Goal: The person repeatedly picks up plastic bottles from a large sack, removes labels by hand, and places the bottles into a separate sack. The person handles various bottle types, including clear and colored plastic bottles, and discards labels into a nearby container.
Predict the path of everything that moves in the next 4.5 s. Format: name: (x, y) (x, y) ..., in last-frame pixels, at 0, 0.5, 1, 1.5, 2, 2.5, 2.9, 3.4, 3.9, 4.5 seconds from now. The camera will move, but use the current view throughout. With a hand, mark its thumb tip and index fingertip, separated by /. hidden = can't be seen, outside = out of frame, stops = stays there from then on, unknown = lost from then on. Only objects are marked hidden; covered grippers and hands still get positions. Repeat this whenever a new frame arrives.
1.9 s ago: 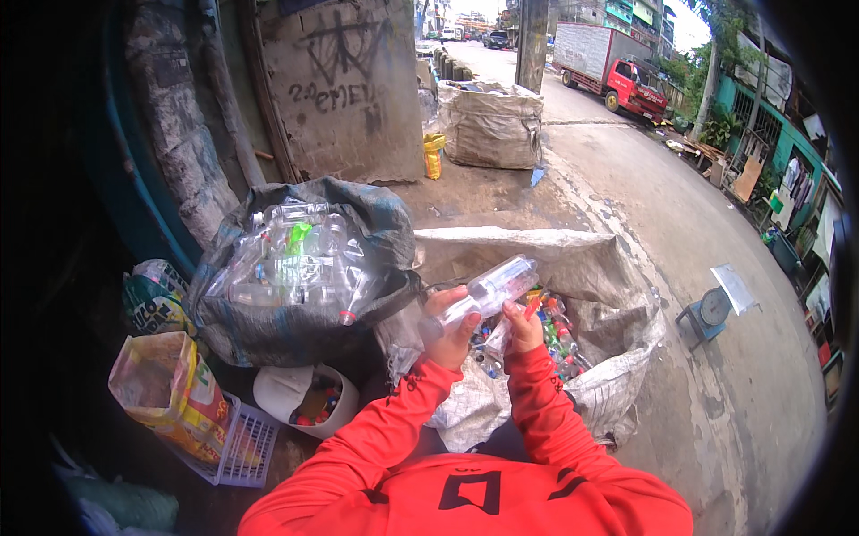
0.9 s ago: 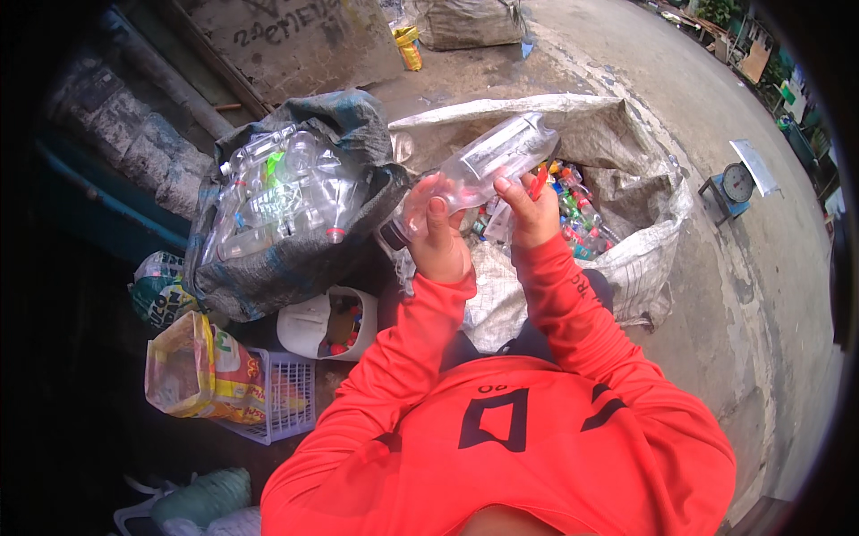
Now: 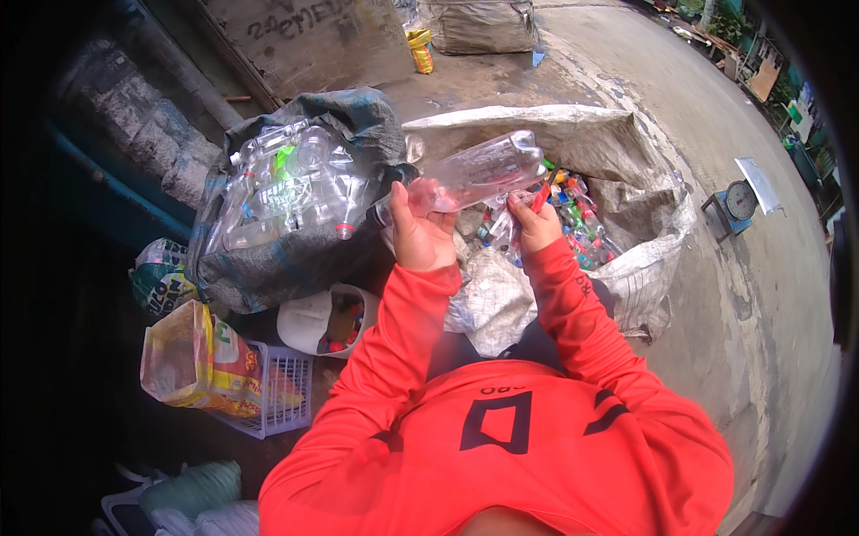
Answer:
red utility knife: (541, 197) (503, 205) (345, 245) (330, 247) (431, 239) (331, 289) (343, 300) (351, 329) (355, 302) (372, 322)
clear plastic bottle: (472, 176) (416, 283) (363, 318) (275, 323) (184, 356) (315, 319) (324, 332) (338, 398) (340, 395) (349, 413)
clear printed label: (501, 225) (471, 215) (315, 259) (223, 291) hidden hidden hidden hidden hidden hidden
black bottle cap: (384, 212) (360, 226) (302, 273) (310, 284) (317, 295) (324, 306) (333, 311) (342, 317) (351, 322) hidden
left hand: (397, 188)/(418, 182) (384, 247)/(404, 231) (327, 286)/(343, 271) (216, 315)/(227, 292) (173, 370)/(177, 360) (334, 306)/(320, 301) (357, 305)/(345, 304) (360, 358)/(366, 352) (366, 338)/(350, 325) (359, 395)/(365, 395)
right hand: (511, 196)/(504, 203) (485, 222)/(483, 220) (342, 258)/(335, 251) (326, 284)/(315, 264) (423, 251)/(418, 256) (321, 309)/(351, 284) (337, 308)/(359, 294) (344, 337)/(355, 319) (354, 329)/(354, 303) (374, 345)/(360, 326)

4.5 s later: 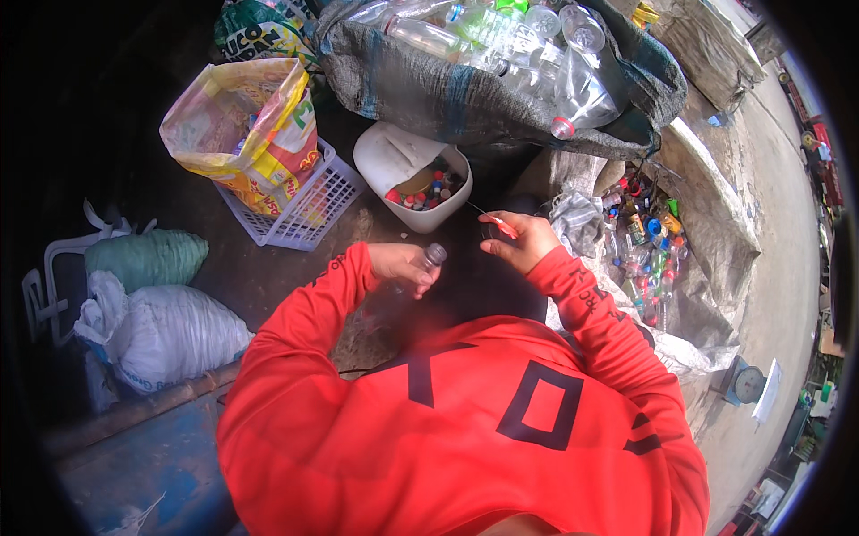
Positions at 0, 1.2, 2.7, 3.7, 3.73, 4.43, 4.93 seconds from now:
red utility knife: (499, 224) (555, 234) hidden (659, 240) (661, 243) (632, 232) (500, 211)
blue plastic lid: (655, 228) (655, 228) (646, 232) (646, 237) (648, 238) (611, 228) (448, 178)
crumpled grey rag: (574, 221) (572, 228) (532, 244) (546, 244) (548, 243) (578, 243) (561, 278)
left hand: (426, 283)/(426, 283) (545, 175)/(556, 143) (507, 235)/(513, 224) (521, 243)/(522, 228) (522, 243)/(523, 228) (547, 271)/(565, 250) (560, 250)/(563, 230)
right hand: (484, 248)/(482, 218) (546, 239)/(551, 229) (640, 235)/(655, 237) (648, 235)/(648, 240) (652, 235)/(646, 240) (616, 252)/(622, 208) (497, 224)/(496, 188)

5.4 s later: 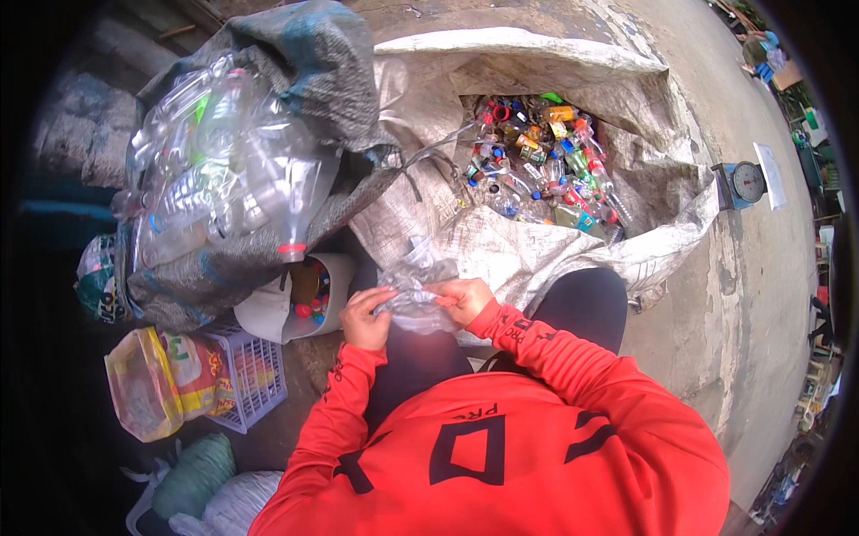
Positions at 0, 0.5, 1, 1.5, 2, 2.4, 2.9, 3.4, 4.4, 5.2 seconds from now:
red utility knife: (439, 299) (555, 192) (478, 185) (511, 174) (594, 140) (482, 259) (263, 330) (261, 370) (297, 288) (214, 374)
small plastic coffee bottle: hidden hidden hidden (488, 175) (551, 175) (427, 285) (283, 360) (296, 403) (288, 406) (219, 385)
small blue bottle cap: hidden hidden hidden hidden (579, 149) (498, 278) (337, 356) (273, 384) (305, 309) hidden
brown and orange label with white backing: hidden hidden hidden (487, 175) (548, 178) (422, 292) (283, 363) (298, 407) (291, 409) (224, 388)
crumpled grey rag: (413, 291) (395, 258) stops
left hand: (384, 309)/(393, 291) (355, 304)/(341, 293) (354, 312)/(334, 305) (353, 298)/(330, 286) (394, 319)/(366, 284) (451, 312)/(418, 260) (314, 368)/(278, 355) (308, 421)/(305, 382) (289, 423)/(298, 388) (203, 401)/(207, 364)
right hand: (439, 298)/(426, 288) (553, 205)/(556, 192) (471, 193)/(483, 185) (501, 178)/(510, 171) (574, 160)/(586, 142) (450, 317)/(457, 243) (260, 359)/(297, 314) (262, 396)/(275, 365) (303, 318)/(298, 281) (236, 375)/(209, 367)

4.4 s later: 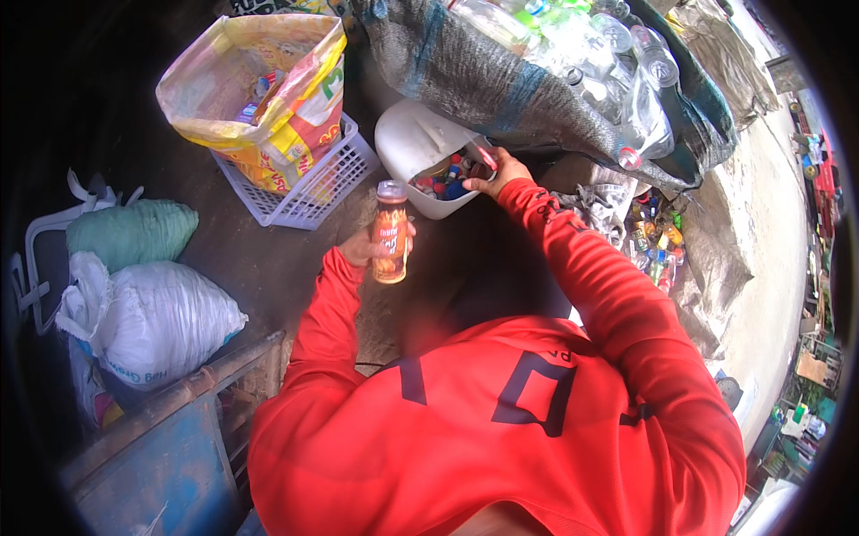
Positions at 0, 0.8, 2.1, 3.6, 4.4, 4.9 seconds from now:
red utility knife: (486, 157) (456, 133) (515, 130) (507, 105) (494, 67) (519, 82)
small plastic coffee bottle: (389, 234) (410, 146) (450, 131) (472, 134) (473, 120) (487, 112)
brown and orange label with white backing: (389, 240) (413, 154) (451, 141) (473, 141) (475, 114) (489, 110)
left hand: (383, 250)/(410, 228) (386, 139)/(407, 118) (387, 105)/(476, 103) (480, 153)/(467, 114) (490, 152)/(478, 128) (514, 142)/(496, 114)
right hand: (469, 181)/(488, 154) (481, 160)/(462, 124) (485, 197)/(495, 156) (507, 125)/(498, 112) (502, 86)/(497, 80) (487, 84)/(489, 78)

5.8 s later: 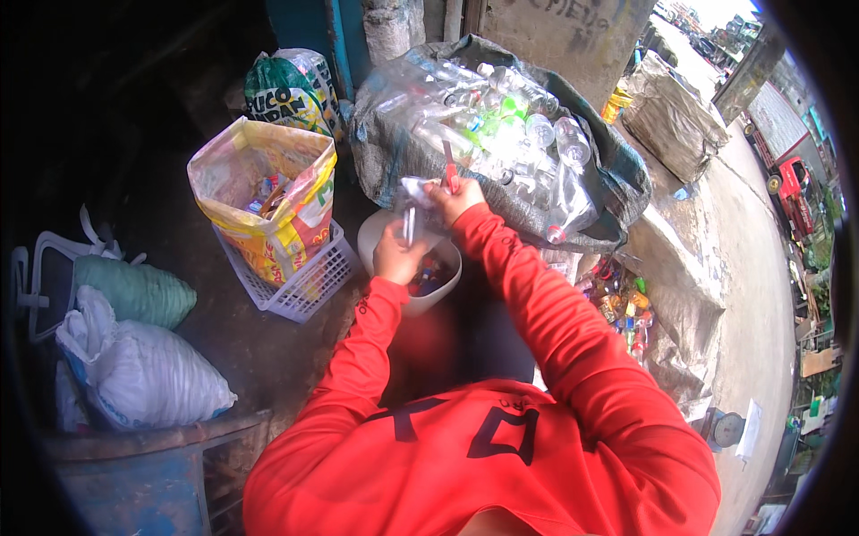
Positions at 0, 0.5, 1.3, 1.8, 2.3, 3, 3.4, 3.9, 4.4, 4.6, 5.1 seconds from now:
red utility knife: (450, 172) (556, 158) (494, 174) (455, 186) (675, 334) (607, 343) (590, 337) (601, 348) (560, 353) (568, 345) (653, 347)
small plastic coffee bottle: (409, 217) (433, 123) hidden hidden hidden hidden hidden hidden hidden hidden hidden
brown and orange label with white backing: (421, 208) (517, 198) (477, 226) (450, 245) hidden hidden hidden hidden hidden hidden hidden
clear bottle with green and yellow label: hidden hidden hidden hidden hidden (576, 346) (576, 346) (576, 346) (576, 346) (577, 344) (642, 310)
left hand: (417, 235)/(401, 225) (441, 150)/(412, 124) (405, 213)/(401, 197) (434, 244)/(424, 233) (269, 154)/(245, 125) (593, 328)/(601, 317) (578, 322)/(580, 312) (579, 324)/(586, 312) (572, 328)/(577, 317) (573, 327)/(578, 317) (591, 330)/(590, 316)
right hand: (425, 187)/(437, 197) (525, 162)/(531, 173) (446, 313)/(481, 265) (445, 208)/(444, 203) (665, 343)/(663, 335) (601, 351)/(608, 350) (580, 337)/(589, 345) (590, 343)/(590, 357) (558, 361)/(564, 354) (567, 356)/(571, 355) (641, 338)/(634, 342)

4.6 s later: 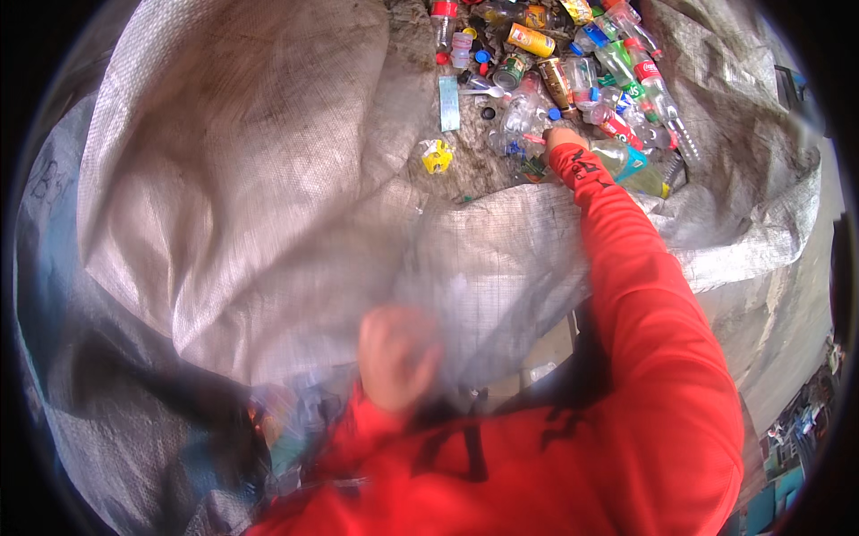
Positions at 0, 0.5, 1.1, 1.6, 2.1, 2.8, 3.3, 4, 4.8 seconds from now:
red utility knife: (534, 138) (682, 209) (372, 419) (383, 352) (440, 321) (562, 115) (686, 304) outside outside
clear bottle with green and yellow label: (534, 165) (551, 300) (251, 492) hidden hidden hidden hidden hidden hidden
clear bottle with black cap and barcode label: (519, 115) (519, 115) (519, 115) (519, 115) (519, 115) (549, 107) (625, 137) (283, 527) (217, 503)
crumpled grey rag: (339, 387) (339, 387) (335, 403) (335, 357) (349, 397) stops
left hand: (436, 346)/(430, 322) (447, 390)/(429, 352) (253, 478)/(247, 471) (246, 463)/(231, 468) (357, 389)/(339, 381) (350, 399)/(328, 392) (366, 433)/(324, 428) outside outside
right hand: (544, 161)/(551, 143) (637, 207)/(625, 207) (373, 423)/(344, 407) (376, 353)/(365, 344) (434, 364)/(414, 316) (545, 126)/(577, 121) (654, 307)/(635, 249) outside outside

